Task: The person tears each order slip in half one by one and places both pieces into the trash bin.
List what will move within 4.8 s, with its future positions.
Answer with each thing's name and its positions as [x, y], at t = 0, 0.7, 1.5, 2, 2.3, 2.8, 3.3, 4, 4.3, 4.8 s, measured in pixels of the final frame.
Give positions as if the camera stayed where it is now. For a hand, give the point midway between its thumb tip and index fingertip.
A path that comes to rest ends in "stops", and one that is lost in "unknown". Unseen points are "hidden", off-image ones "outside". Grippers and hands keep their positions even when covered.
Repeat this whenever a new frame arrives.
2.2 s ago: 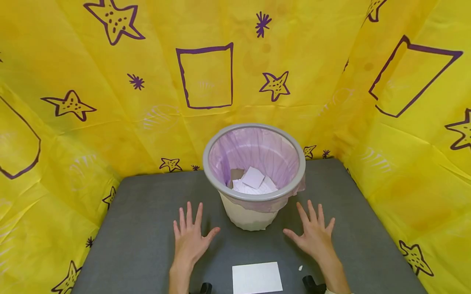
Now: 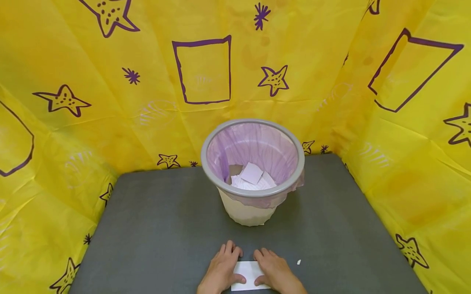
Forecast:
white paper order slip: [249, 275] [249, 276] [248, 262] [248, 254] [247, 250] [248, 230] [249, 219] [251, 208] [254, 211] [256, 215]
left hand: [241, 273] [243, 274] [245, 257] [243, 252] [243, 248] [243, 229] [244, 218] [246, 199] stops
right hand: [254, 278] [253, 278] [250, 263] [247, 251] [245, 246] [248, 226] [250, 215] [253, 196] [253, 197] [252, 202]

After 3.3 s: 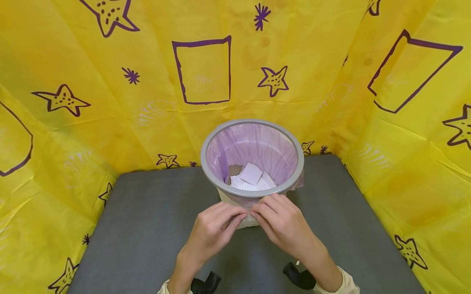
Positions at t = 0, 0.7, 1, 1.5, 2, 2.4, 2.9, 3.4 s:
white paper order slip: [249, 220] [250, 209] [253, 212] [255, 216] [256, 217] [255, 215] [265, 214] [279, 201]
white paper slip half: hidden hidden hidden hidden hidden hidden [234, 210] [219, 192]
left hand: [243, 218] [245, 200] [245, 199] [244, 202] [242, 205] [237, 202] [228, 194] [214, 171]
right hand: [249, 215] [253, 197] [252, 198] [252, 203] [253, 200] [254, 198] [257, 198] [272, 183]

